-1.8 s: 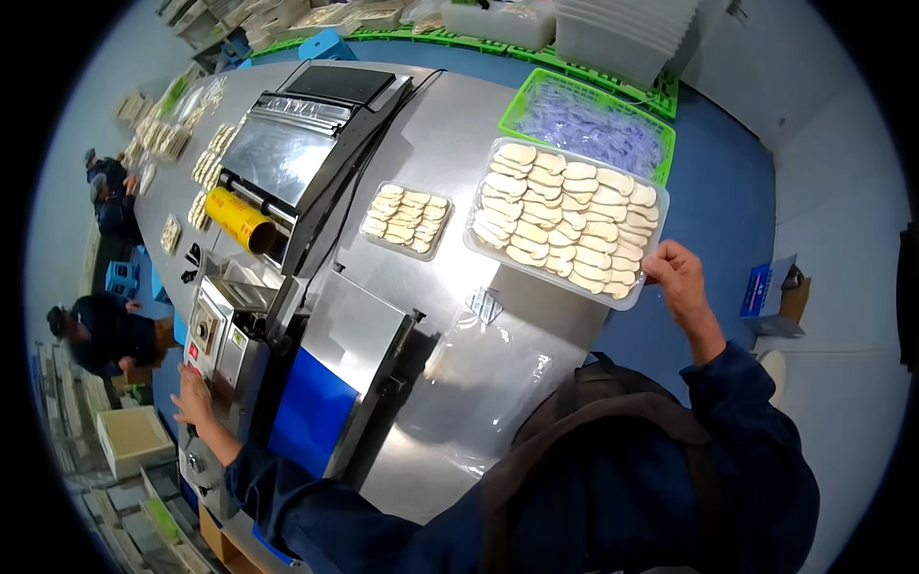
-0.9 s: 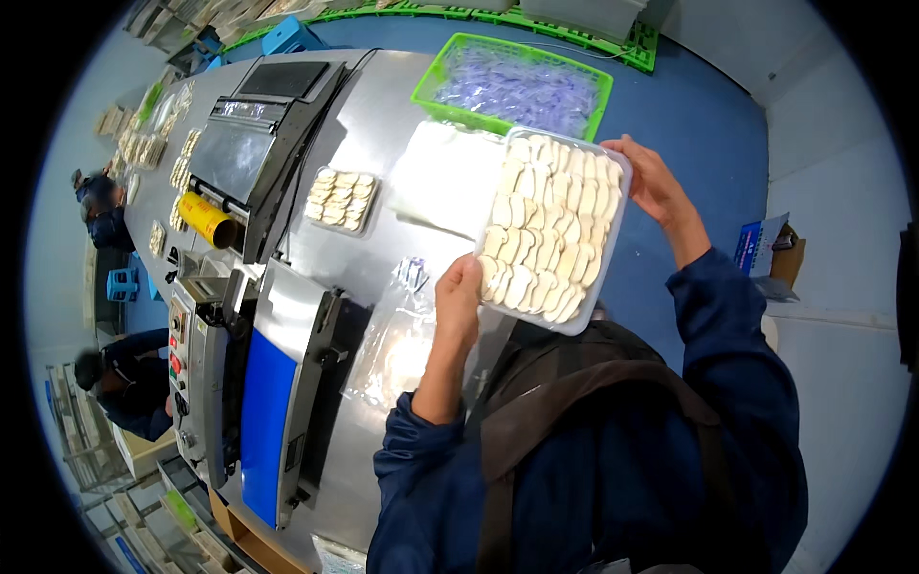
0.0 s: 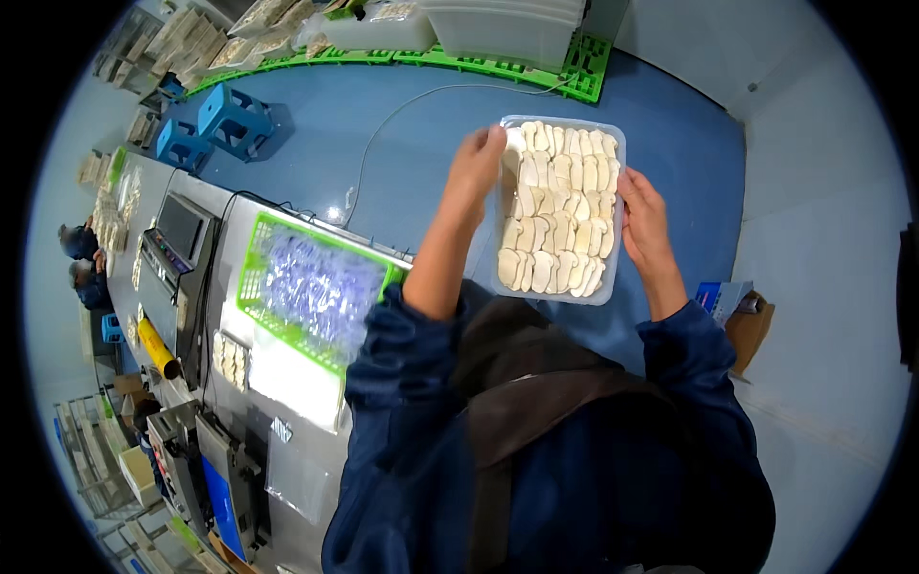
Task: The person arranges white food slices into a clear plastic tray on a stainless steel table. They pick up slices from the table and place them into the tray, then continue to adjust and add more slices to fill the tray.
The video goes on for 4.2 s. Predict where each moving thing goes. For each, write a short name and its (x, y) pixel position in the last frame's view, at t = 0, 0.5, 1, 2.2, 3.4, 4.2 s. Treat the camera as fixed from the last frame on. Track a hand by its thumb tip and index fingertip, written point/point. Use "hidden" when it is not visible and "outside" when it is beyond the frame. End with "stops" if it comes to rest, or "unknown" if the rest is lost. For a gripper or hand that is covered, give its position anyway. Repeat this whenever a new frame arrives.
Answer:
large clear plastic tray of white slices: (559, 210) (498, 99) (418, 46) (261, 66) (193, 84) (161, 132)
left hand: (500, 131)/(500, 139) (441, 40)/(460, 49) (357, 22)/(373, 24) (229, 61)/(241, 63) (188, 76)/(197, 75) (141, 153)/(147, 148)
right hand: (621, 176)/(610, 166) (545, 45)/(529, 53) outside/(426, 4) (262, 34)/(264, 42) (211, 57)/(213, 56) (178, 87)/(180, 89)

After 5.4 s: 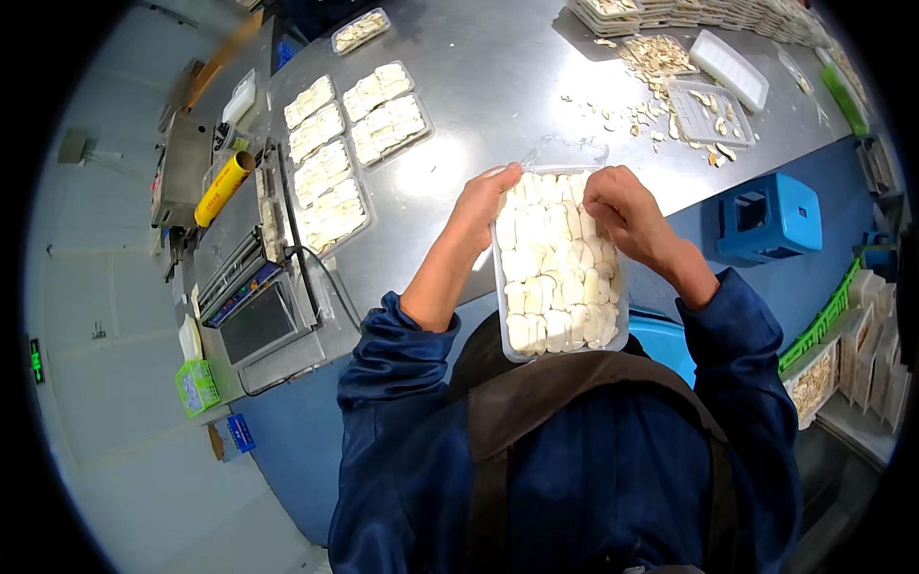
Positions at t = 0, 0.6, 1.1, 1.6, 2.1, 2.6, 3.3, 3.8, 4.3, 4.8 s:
large clear plastic tray of white slices: (560, 263) (536, 271) (532, 280) (534, 282) (539, 277) (542, 281) (550, 275) stops
strip of clear plastic film: (563, 151) hidden hidden hidden hidden hidden hidden hidden (483, 198) (465, 237)
left hand: (515, 164)/(533, 174) (478, 183)/(498, 192) (466, 197)/(485, 203) (465, 203)/(488, 210) (481, 194)/(501, 203) (483, 196)/(502, 203) (497, 189)/(519, 191) (493, 183)/(506, 187) (482, 178)/(489, 187) (422, 200)/(435, 207)
right hand: (594, 210)/(593, 205) (583, 273)/(578, 261) (601, 326)/(590, 320) (629, 365)/(623, 366) (588, 214)/(589, 194) (580, 209)/(585, 195) (567, 214)/(547, 218) (562, 163)/(543, 179) (550, 178)/(537, 189) (558, 177)/(544, 188)

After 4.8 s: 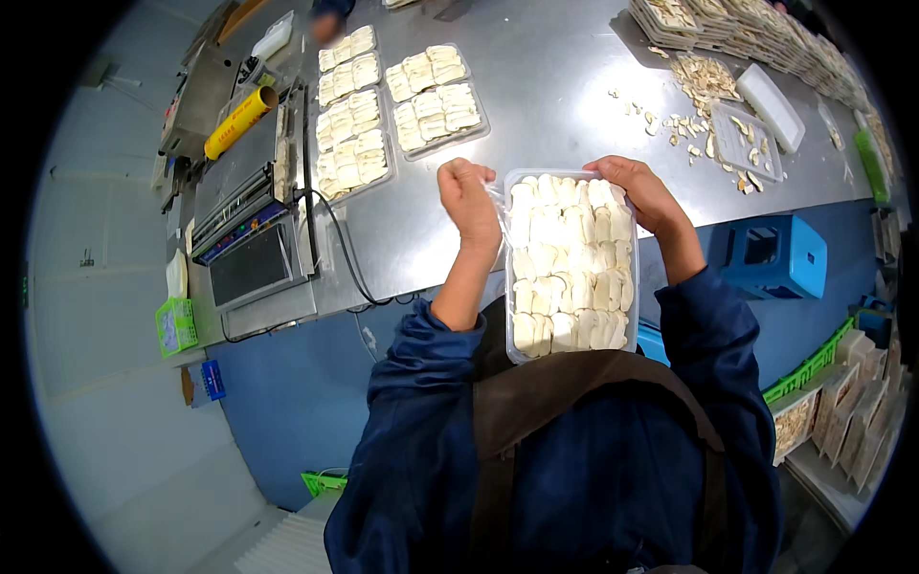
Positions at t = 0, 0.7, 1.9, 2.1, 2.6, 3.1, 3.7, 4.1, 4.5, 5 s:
large clear plastic tray of white slices: (572, 265) (590, 254) (590, 191) (587, 191) (595, 192) stops
strip of clear plastic film: (497, 205) (490, 337) (471, 343) (464, 319) hidden hidden hidden hidden hidden hidden
blue plastic stool: (650, 342) (650, 342) (650, 342) (650, 342) (651, 347) (651, 348) (663, 354) (670, 357) (670, 357) hidden
left hand: (460, 158)/(471, 169) (438, 301)/(453, 312) (475, 327)/(462, 316) (464, 297)/(462, 285) (496, 305)/(512, 290) (452, 342)/(450, 343) (446, 352)/(448, 359) (524, 382)/(521, 389) (526, 391)/(523, 396) (591, 300)/(585, 295)
right hand: (601, 165)/(583, 173) (633, 164)/(617, 167) (660, 169)/(656, 168) (637, 172)/(644, 163) (475, 318)/(462, 283) (629, 364)/(631, 362) unknown

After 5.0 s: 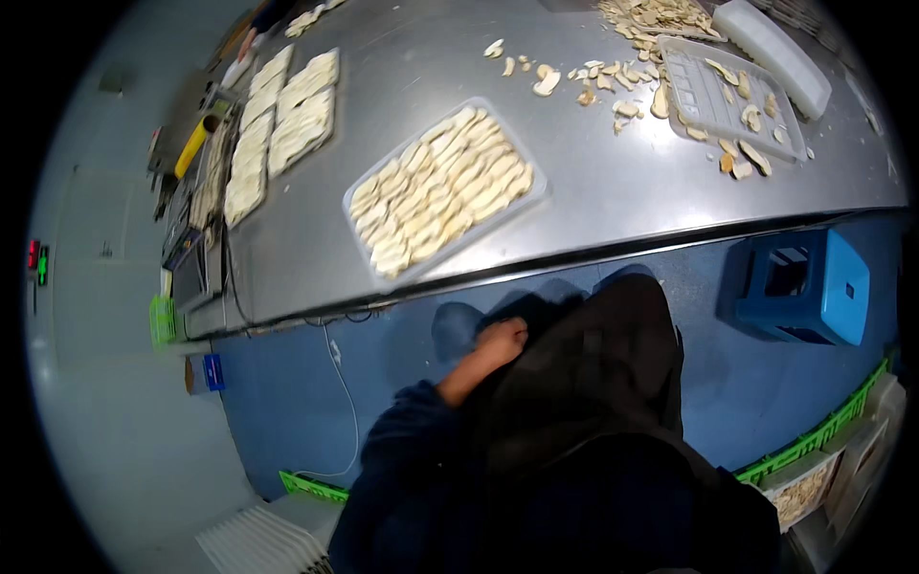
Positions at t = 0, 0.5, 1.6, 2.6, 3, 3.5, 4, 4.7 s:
large clear plastic tray of white slices: (442, 191) (442, 191) (442, 191) (438, 204) (402, 217) (380, 234) (393, 194) (432, 176)
loose white slice scraps: (574, 77) (574, 77) (574, 77) (574, 77) (574, 77) (575, 68) (605, 70) (606, 72)
left hand: (525, 340)/(520, 333) (565, 370)/(565, 361) (388, 380)/(384, 383) (374, 186)/(377, 194) (377, 279)/(380, 294) (383, 306)/(393, 316) (420, 258)/(435, 270) (496, 223)/(514, 233)

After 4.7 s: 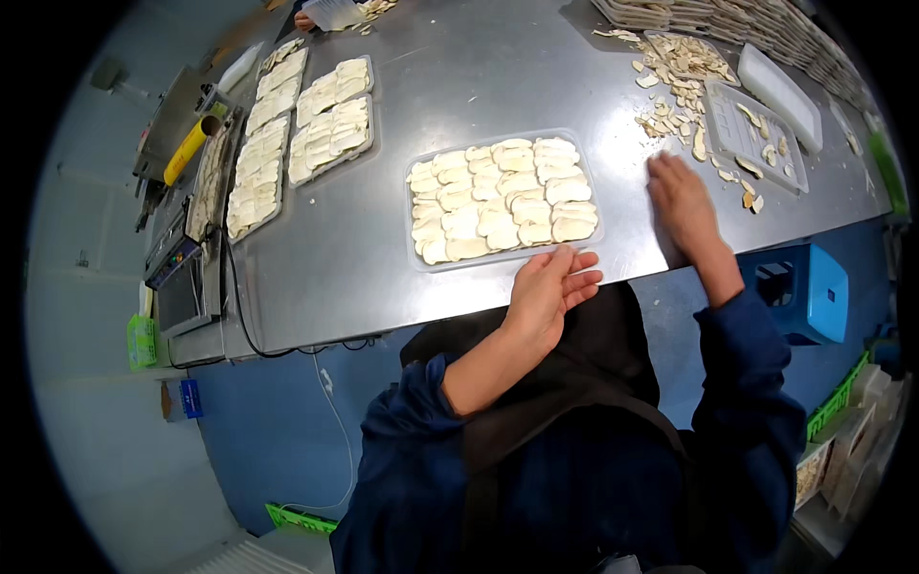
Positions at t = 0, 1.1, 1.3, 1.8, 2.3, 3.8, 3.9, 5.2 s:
large clear plastic tray of white slices: (501, 199) (479, 228) (481, 229) (485, 230) (481, 230) (484, 237) stops
small stack of white slices: (574, 225) (533, 256) (607, 176) (618, 182) hidden hidden hidden hidden
small stack of white slices: (567, 191) (567, 191) (567, 191) (541, 226) (600, 179) hidden hidden hidden
left hand: (569, 250)/(581, 259) (502, 255)/(494, 212) unknown
right hand: (653, 190)/(652, 170) (553, 259)/(544, 229) (607, 180)/(609, 159) (549, 231)/(548, 211) (584, 188)/(583, 165) (556, 171)/(564, 166) (565, 166)/(574, 163) (528, 130)/(537, 108)

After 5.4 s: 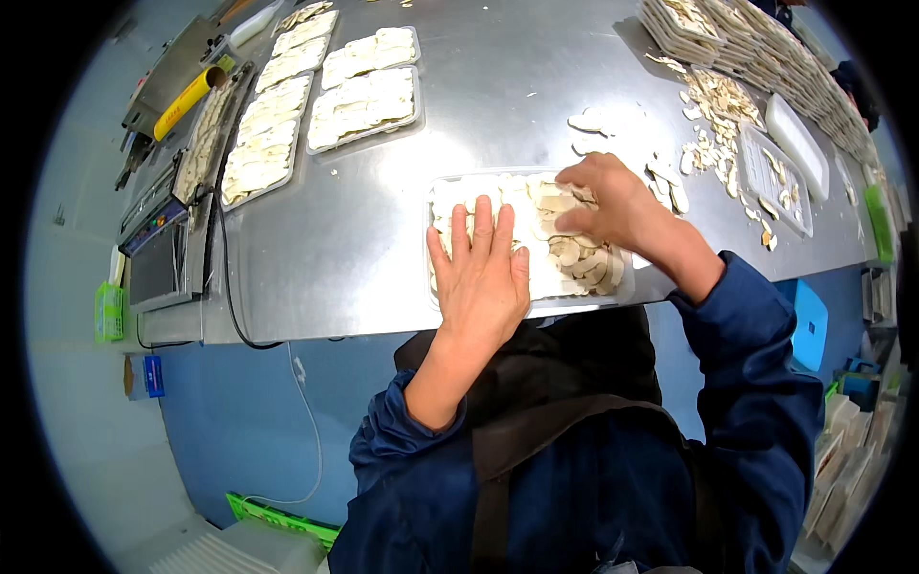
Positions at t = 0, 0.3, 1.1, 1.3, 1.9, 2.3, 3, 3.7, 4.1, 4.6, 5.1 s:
white oval slice: hidden hidden (547, 197) (584, 124) hidden hidden hidden hidden hidden hidden hidden
small stack of white slices: hidden hidden hidden hidden (538, 274) (536, 268) (551, 281) (519, 110) stops
white oval slice: hidden hidden hidden hidden hidden hidden hidden (542, 237) (561, 137) (562, 110) (562, 110)
right hand: (566, 221)/(564, 181) (564, 236)/(564, 204) (556, 204)/(558, 189) (588, 143)/(593, 134) (583, 142)/(585, 131) (544, 285)/(539, 243) (554, 281)/(550, 255) (545, 246)/(548, 222) (578, 159)/(581, 151) (557, 171)/(561, 167) (544, 207)/(545, 191)

